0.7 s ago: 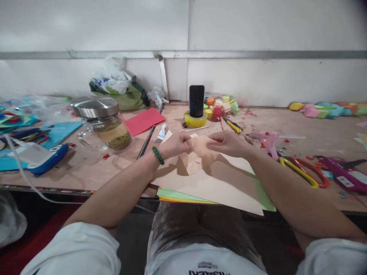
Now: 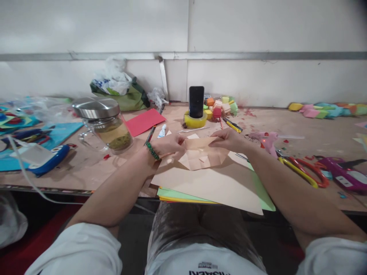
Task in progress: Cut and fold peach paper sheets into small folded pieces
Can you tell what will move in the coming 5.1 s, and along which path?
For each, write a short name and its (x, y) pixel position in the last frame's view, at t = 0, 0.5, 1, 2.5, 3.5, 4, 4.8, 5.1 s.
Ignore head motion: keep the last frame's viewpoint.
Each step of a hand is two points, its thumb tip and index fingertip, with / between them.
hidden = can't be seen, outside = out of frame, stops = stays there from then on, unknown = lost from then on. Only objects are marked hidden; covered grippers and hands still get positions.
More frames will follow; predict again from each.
small creased peach paper piece: (202, 153) (200, 154) (201, 148) (192, 136) (196, 144) (195, 145) (198, 152) (195, 140)
left hand: (185, 155)/(190, 153) (191, 149)/(187, 152) (191, 141)/(197, 140) (183, 132)/(186, 130) (190, 140)/(191, 136) (191, 140)/(191, 141) (192, 144)/(186, 149) (189, 138)/(189, 142)
right hand: (208, 146)/(210, 147) (209, 149)/(206, 146) (213, 139)/(210, 143) (194, 130)/(192, 128) (192, 131)/(186, 118) (189, 136)/(195, 138) (189, 140)/(189, 130) (193, 129)/(194, 124)

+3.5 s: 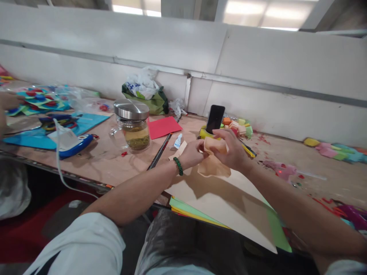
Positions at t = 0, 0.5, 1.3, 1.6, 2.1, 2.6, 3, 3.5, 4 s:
small creased peach paper piece: (214, 160) (211, 161) (213, 168) (212, 155) (207, 149) (206, 155) (208, 161) stops
left hand: (207, 154)/(209, 151) (208, 154)/(208, 156) (208, 159)/(203, 163) (207, 152)/(206, 156) (206, 148)/(205, 147) (211, 149)/(207, 151) (206, 152)/(205, 153) (205, 161)/(206, 162) (202, 158)/(206, 158)
right hand: (213, 147)/(212, 134) (208, 150)/(212, 153) (207, 154)/(208, 144) (213, 145)/(213, 140) (211, 148)/(211, 147) (211, 152)/(211, 149) (212, 153)/(212, 152) (208, 156)/(209, 153) (207, 158)/(205, 159)

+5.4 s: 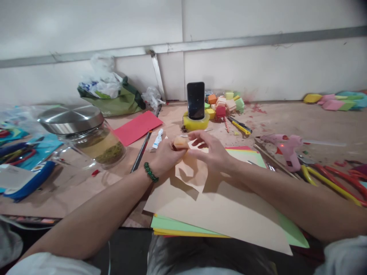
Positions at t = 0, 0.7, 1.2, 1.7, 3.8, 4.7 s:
small creased peach paper piece: (191, 164) (194, 163) (196, 167) (196, 166) hidden (183, 142)
left hand: (186, 151)/(186, 154) (186, 154)/(189, 159) (188, 156)/(190, 160) (187, 155)/(184, 165) unknown
right hand: (189, 148)/(187, 140) (195, 149)/(189, 151) (189, 155)/(192, 155) (192, 154)/(189, 156) unknown

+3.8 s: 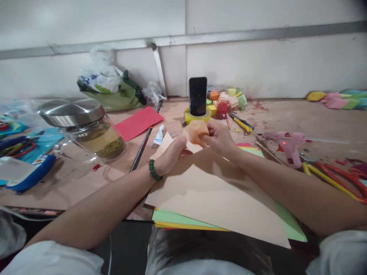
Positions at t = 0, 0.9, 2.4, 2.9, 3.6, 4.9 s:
small creased peach paper piece: hidden (184, 138) (190, 144) (188, 143) (187, 143) (190, 141)

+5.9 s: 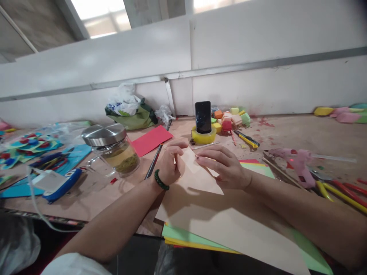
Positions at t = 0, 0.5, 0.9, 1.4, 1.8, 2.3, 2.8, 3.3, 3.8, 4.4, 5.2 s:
small creased peach paper piece: (196, 173) (196, 174) (202, 158) (201, 158) (199, 159) (198, 162) (196, 161) (196, 160) (198, 160) (198, 162) (198, 166)
left hand: (184, 156)/(182, 155) (191, 158)/(190, 155) (186, 159)/(195, 149) (193, 162)/(199, 150) (194, 162)/(200, 151) (194, 162)/(201, 152) (200, 160)/(195, 153) (196, 163)/(194, 151) (194, 164)/(197, 149) (195, 165)/(198, 153) (192, 165)/(195, 159)
right hand: (205, 171)/(194, 165) (207, 172)/(198, 169) (207, 150)/(207, 144) (209, 153)/(206, 157) (209, 155)/(202, 159) (209, 158)/(203, 165) (197, 160)/(196, 153) (200, 156)/(195, 157) (202, 157)/(200, 161) (199, 158)/(202, 163) (204, 163)/(195, 161)

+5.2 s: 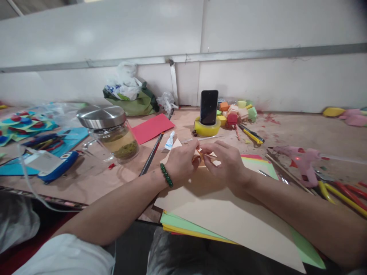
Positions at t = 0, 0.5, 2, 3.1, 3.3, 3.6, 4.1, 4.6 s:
small creased peach paper piece: (201, 157) (205, 155) (209, 140) (210, 143) (207, 146) (205, 148) (206, 149) (209, 158)
left hand: (194, 156)/(197, 150) (197, 156)/(196, 148) (212, 151)/(205, 150) (204, 152)/(203, 148) (201, 155)/(203, 152) (198, 154)/(203, 154) (198, 155)/(205, 156) (201, 158)/(204, 157)
right hand: (207, 154)/(198, 152) (202, 155)/(199, 148) (200, 145)/(207, 148) (205, 144)/(206, 149) (203, 147)/(203, 152) (201, 148)/(202, 151) (204, 150)/(205, 139) (206, 152)/(202, 140)

